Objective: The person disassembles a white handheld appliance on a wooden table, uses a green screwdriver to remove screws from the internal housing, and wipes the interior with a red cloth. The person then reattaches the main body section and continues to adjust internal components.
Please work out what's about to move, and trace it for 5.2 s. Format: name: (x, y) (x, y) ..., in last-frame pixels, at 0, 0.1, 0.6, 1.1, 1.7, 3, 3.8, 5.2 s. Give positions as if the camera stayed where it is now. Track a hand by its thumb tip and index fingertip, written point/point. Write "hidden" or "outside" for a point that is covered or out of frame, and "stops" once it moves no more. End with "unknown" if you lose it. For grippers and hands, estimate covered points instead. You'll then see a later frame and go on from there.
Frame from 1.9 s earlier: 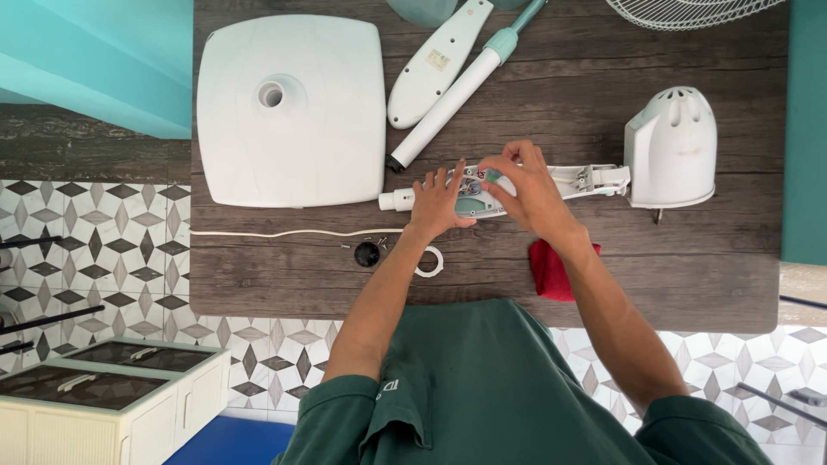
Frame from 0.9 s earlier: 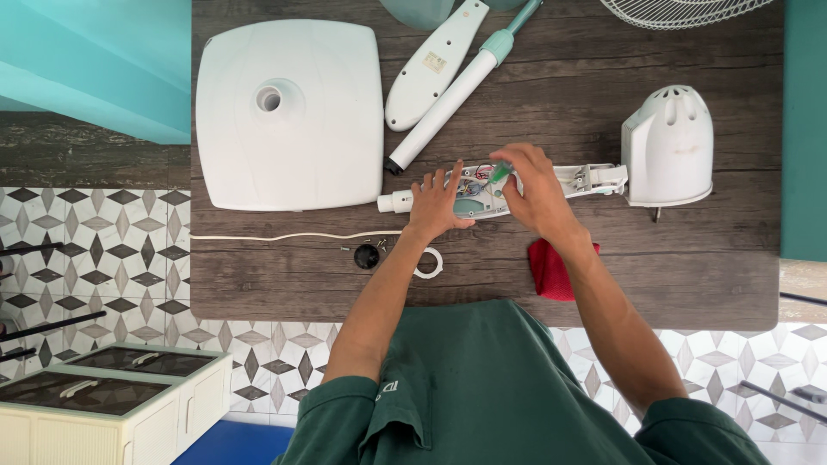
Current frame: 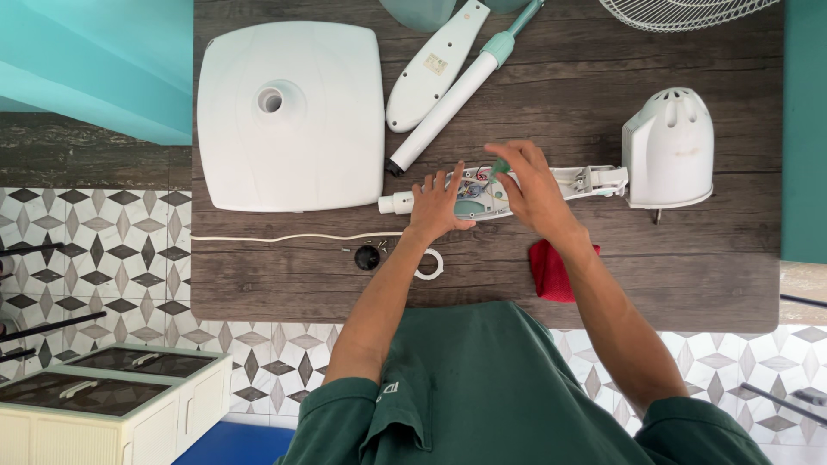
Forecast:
right hand: (498, 179)/(488, 150) (505, 177)/(489, 150) (506, 177)/(486, 147) (509, 179)/(493, 154) (499, 179)/(487, 151) (485, 180)/(493, 164) stops

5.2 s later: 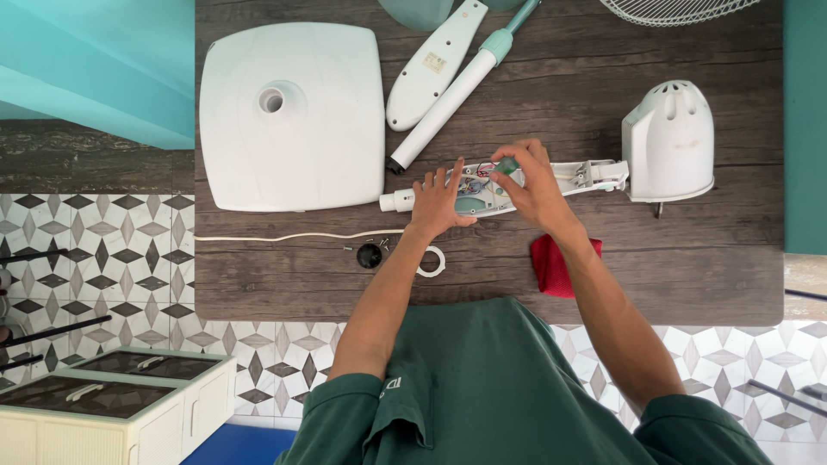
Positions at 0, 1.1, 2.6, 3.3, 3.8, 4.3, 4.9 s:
right hand: (493, 176)/(494, 157) (490, 176)/(494, 154) (507, 176)/(504, 147) (507, 173)/(507, 140) (499, 174)/(500, 144) stops

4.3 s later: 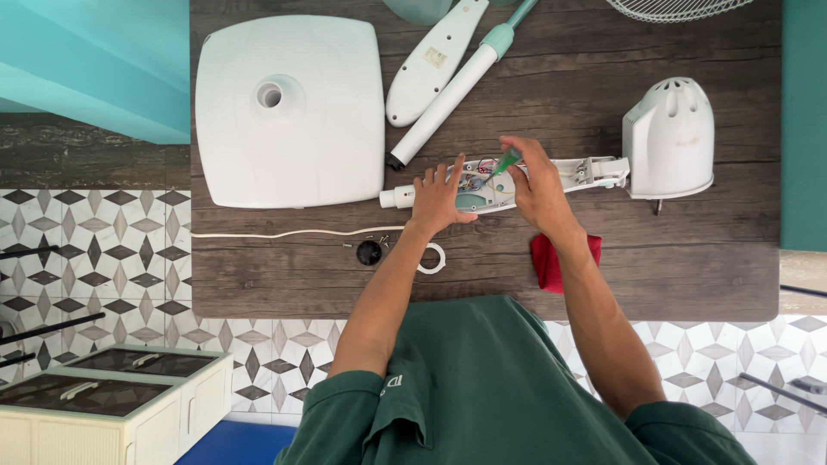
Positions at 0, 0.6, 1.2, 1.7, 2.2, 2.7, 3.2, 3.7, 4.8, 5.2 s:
right hand: (510, 168)/(502, 138) (508, 167)/(503, 141) (501, 167)/(497, 135) (501, 166)/(497, 135) (499, 166)/(493, 143) (493, 168)/(491, 151) (491, 171)/(489, 149) (506, 170)/(495, 147) (500, 167)/(497, 132) (494, 167)/(493, 154)

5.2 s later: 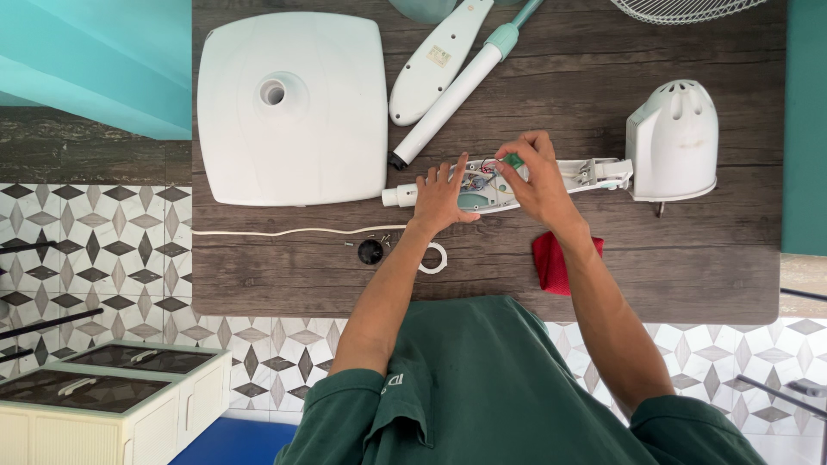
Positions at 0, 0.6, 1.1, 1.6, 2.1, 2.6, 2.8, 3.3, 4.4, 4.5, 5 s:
green-handled screwdriver: (507, 165) (507, 164) (507, 166) (506, 166) (511, 167) (515, 166) (526, 163) (507, 185) (486, 214) stops
left hand: (476, 223)/(463, 154) (476, 223)/(463, 154) (475, 222)/(463, 154) (476, 222)/(463, 154) (477, 222)/(463, 154) (476, 222)/(461, 154) (477, 221)/(456, 156) (477, 220)/(457, 160) (470, 222)/(447, 154) (464, 224)/(435, 159) (457, 214)/(437, 175)
right hand: (498, 167)/(497, 155) (503, 172)/(505, 149) (514, 168)/(505, 145) (514, 168)/(505, 138) (522, 170)/(513, 140) (529, 168)/(526, 136) (533, 164)/(550, 125) (503, 198)/(504, 163) (482, 221)/(487, 207) stops

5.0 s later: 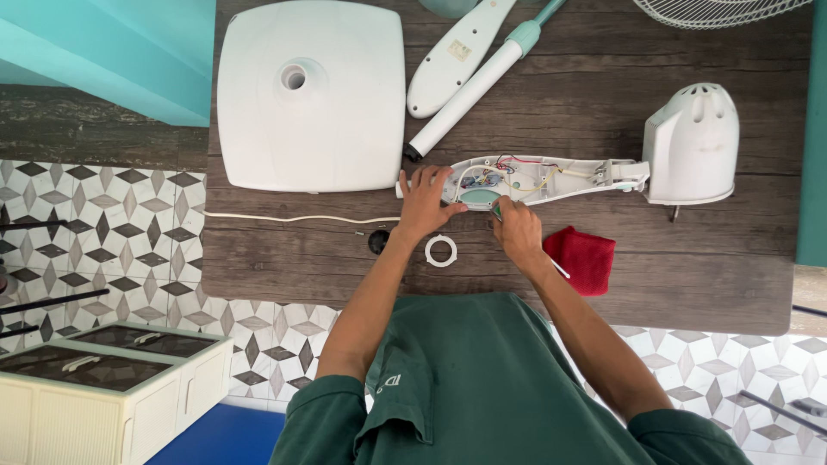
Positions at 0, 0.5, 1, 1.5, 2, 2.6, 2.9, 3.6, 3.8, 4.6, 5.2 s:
green-handled screwdriver: (498, 212) (500, 214) (501, 214) (500, 214) (520, 178) (483, 166) stops
left hand: (468, 211)/(450, 171) (470, 212)/(460, 186) (472, 213)/(456, 186) (466, 211)/(465, 191) stops
right hand: (494, 218)/(499, 206) (495, 216)/(500, 207) (496, 216)/(501, 207) (494, 214)/(501, 206) (513, 186)/(522, 159) (473, 170)/(493, 150) (463, 176)/(486, 157) (464, 174)/(487, 155) (464, 175)/(488, 157) (465, 174)/(494, 154) (466, 173)/(495, 155)

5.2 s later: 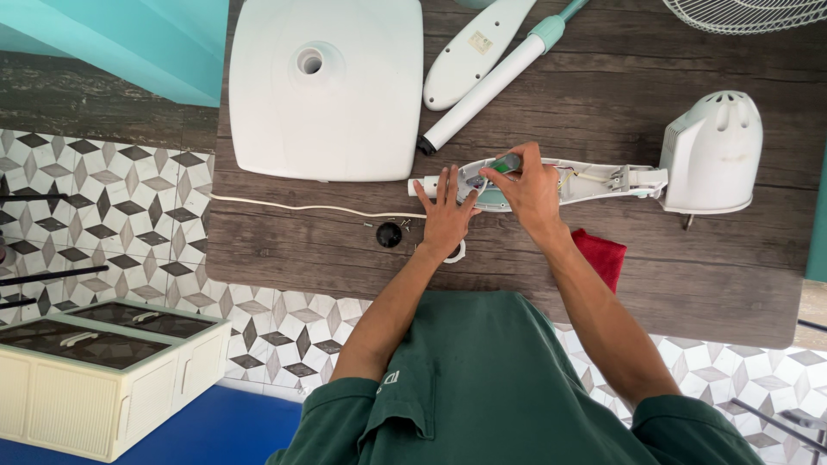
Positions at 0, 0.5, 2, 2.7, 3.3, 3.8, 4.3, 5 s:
green-handled screwdriver: (498, 168) (499, 168) (482, 165) (476, 162) (472, 170) (479, 165) (473, 172) (480, 159)
right hand: (482, 171)/(513, 155) (482, 173)/(515, 155) (457, 162)/(493, 158) (464, 162)/(490, 153) (472, 181)/(474, 163) (469, 164)/(488, 153) (471, 180)/(475, 167) (464, 163)/(487, 153)

